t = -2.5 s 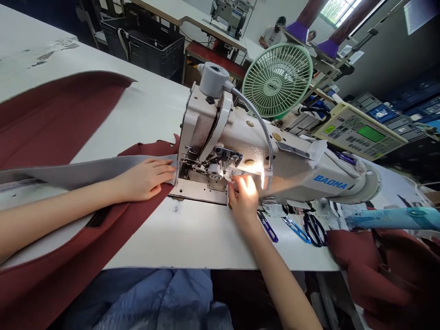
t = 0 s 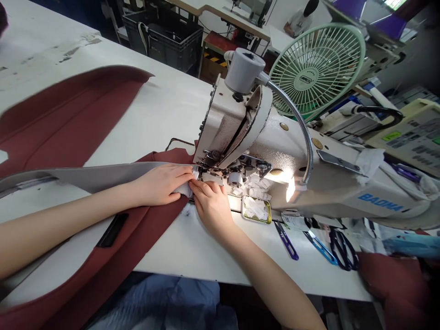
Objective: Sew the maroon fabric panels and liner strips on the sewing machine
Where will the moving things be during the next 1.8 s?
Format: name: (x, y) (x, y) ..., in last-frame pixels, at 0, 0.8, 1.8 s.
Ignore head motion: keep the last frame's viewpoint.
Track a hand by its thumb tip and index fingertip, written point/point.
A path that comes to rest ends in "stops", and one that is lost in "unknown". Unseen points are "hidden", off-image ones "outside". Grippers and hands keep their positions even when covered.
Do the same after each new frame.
maroon panel with black clip: (131, 234) (137, 234) (113, 218)
gray-backed maroon strip: (96, 177) (105, 174) (110, 150)
left hand: (179, 189)/(192, 180) (183, 188)/(197, 181) (187, 171)/(195, 169)
right hand: (194, 194)/(188, 183) (198, 198)/(193, 197) (200, 189)/(198, 176)

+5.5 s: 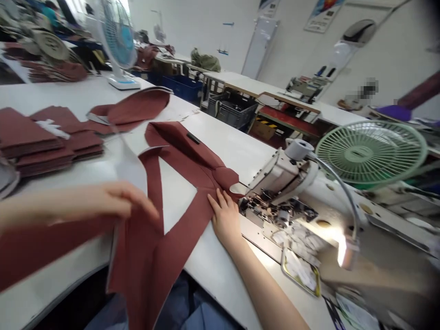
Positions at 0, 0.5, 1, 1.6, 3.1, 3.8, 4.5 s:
maroon panel with black clip: (191, 158) (190, 152) (188, 149) (192, 160) (202, 163) (203, 164) (209, 160)
gray-backed maroon strip: (175, 246) (185, 247) (178, 273) (187, 270) (204, 274) (204, 282) (200, 317)
wide white-backed panel: (76, 234) (133, 234) (149, 235) (161, 240) (173, 243) (181, 245) (197, 244)
left hand: (134, 234)/(157, 238) (205, 187)/(204, 182) (230, 191)/(227, 194) (230, 206)/(235, 208) (239, 209)/(238, 214) (239, 213)/(240, 217) (225, 239)/(237, 229)
right hand: (218, 211)/(210, 195) (215, 211)/(210, 196) (216, 212)/(215, 210) (222, 230)/(222, 220) (234, 237)/(230, 229) (229, 243)/(229, 238) (216, 282)/(214, 283)

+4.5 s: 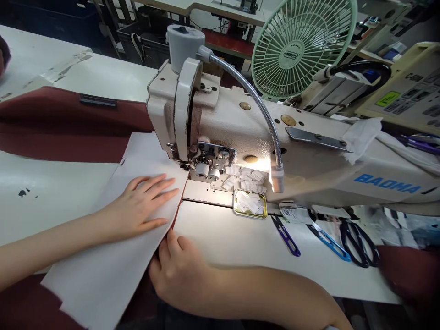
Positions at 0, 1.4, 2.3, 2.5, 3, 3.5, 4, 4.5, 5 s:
maroon panel with black clip: (79, 124) (101, 117) (71, 112) (74, 111) (74, 110) (70, 112) (68, 114) (64, 118) (81, 97)
gray-backed maroon strip: (141, 307) (81, 284) (43, 287) (46, 288) (59, 273) (61, 263) (26, 249) (29, 213) (45, 170)
wide white-backed panel: (120, 238) (132, 206) (132, 203) (132, 204) (139, 189) (147, 178) (145, 167) (148, 161) (150, 150)
small white label: hidden (309, 235) (179, 187) (176, 194) (178, 182) hidden hidden hidden hidden
left hand: (166, 211)/(179, 193) (170, 194)/(180, 192) (167, 192)/(183, 184) (168, 192)/(183, 185) (174, 183)/(186, 176) (162, 198)/(182, 184) (141, 222)/(165, 204) (150, 224)/(167, 208) (162, 200)/(173, 195)
right hand: (160, 260)/(161, 260) (305, 226)/(299, 221) (179, 203)/(176, 192) (178, 209)/(174, 198) (179, 204)/(177, 190) (173, 239)/(173, 238) (169, 225)/(167, 224) (166, 229)/(167, 233) (173, 214)/(173, 216)

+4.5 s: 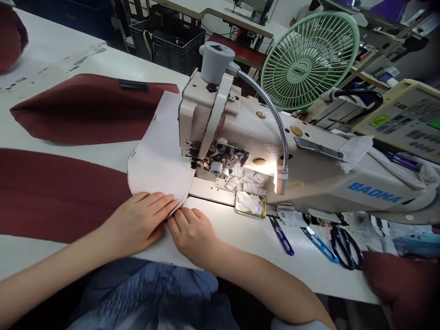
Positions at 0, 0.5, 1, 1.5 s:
maroon panel with black clip: (93, 110) (107, 92) (117, 83) (116, 77)
gray-backed maroon strip: (55, 194) (69, 156) (82, 139) (85, 122)
wide white-backed panel: (162, 156) (162, 146) (167, 136) (175, 116)
left hand: (160, 215)/(176, 201) (171, 193)/(181, 190) (177, 180)/(185, 183) (185, 173)/(187, 175)
right hand: (174, 221)/(174, 225) (180, 208)/(179, 210) (187, 199)/(183, 190) (193, 188)/(189, 178)

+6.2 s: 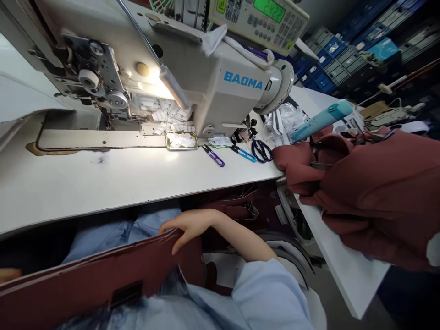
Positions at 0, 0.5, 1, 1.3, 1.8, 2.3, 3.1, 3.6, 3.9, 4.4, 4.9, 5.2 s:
gray-backed maroon strip: (10, 136) (10, 136) (10, 136) (10, 136) (10, 136) (10, 136) (10, 136) (10, 136) outside outside outside outside
wide white-backed panel: (24, 99) (24, 99) (24, 99) (24, 99) (24, 99) (24, 99) (24, 99) (24, 99) outside outside hidden hidden
curved white-backed maroon panel: hidden (220, 219) (227, 220) (229, 221) (157, 275) (126, 237) (154, 243) outside outside hidden outside outside
stack of long maroon panels: (96, 280) (129, 246) (152, 224) (156, 222) stops
right hand: (171, 250)/(158, 235) (232, 209)/(232, 201) (246, 220)/(247, 214) (258, 221)/(259, 218) (162, 296)/(150, 269) (160, 213)/(158, 196) (138, 246)/(134, 234) (52, 153)/outside (21, 139)/(0, 136) (14, 144)/outside (8, 201)/outside (40, 149)/(14, 122)

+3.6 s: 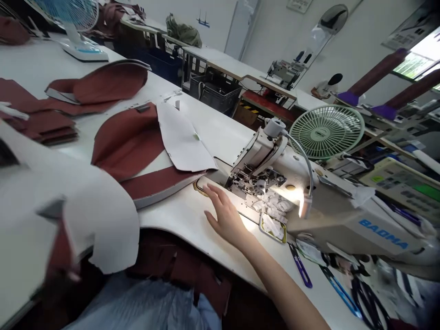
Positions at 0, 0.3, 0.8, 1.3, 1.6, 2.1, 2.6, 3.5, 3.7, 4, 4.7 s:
maroon panel with black clip: (127, 142) (132, 140) (144, 121) (169, 141) (161, 140) (170, 145) stops
gray-backed maroon strip: (155, 186) (123, 189) (136, 185) (142, 228) (150, 232) (177, 226) (179, 224) (183, 217) (183, 217) (183, 217) (177, 223)
wide white-backed panel: (184, 142) (184, 144) (192, 138) hidden hidden hidden hidden hidden hidden hidden hidden
curved white-backed maroon panel: (171, 244) (144, 199) (109, 142) (119, 157) (128, 157) (153, 163) (163, 163) (150, 163) stops
right hand: (209, 210)/(203, 188) (192, 185)/(186, 178) (188, 185)/(185, 169) (173, 220)/(161, 212) (195, 193)/(196, 176) (207, 205)/(204, 191) stops

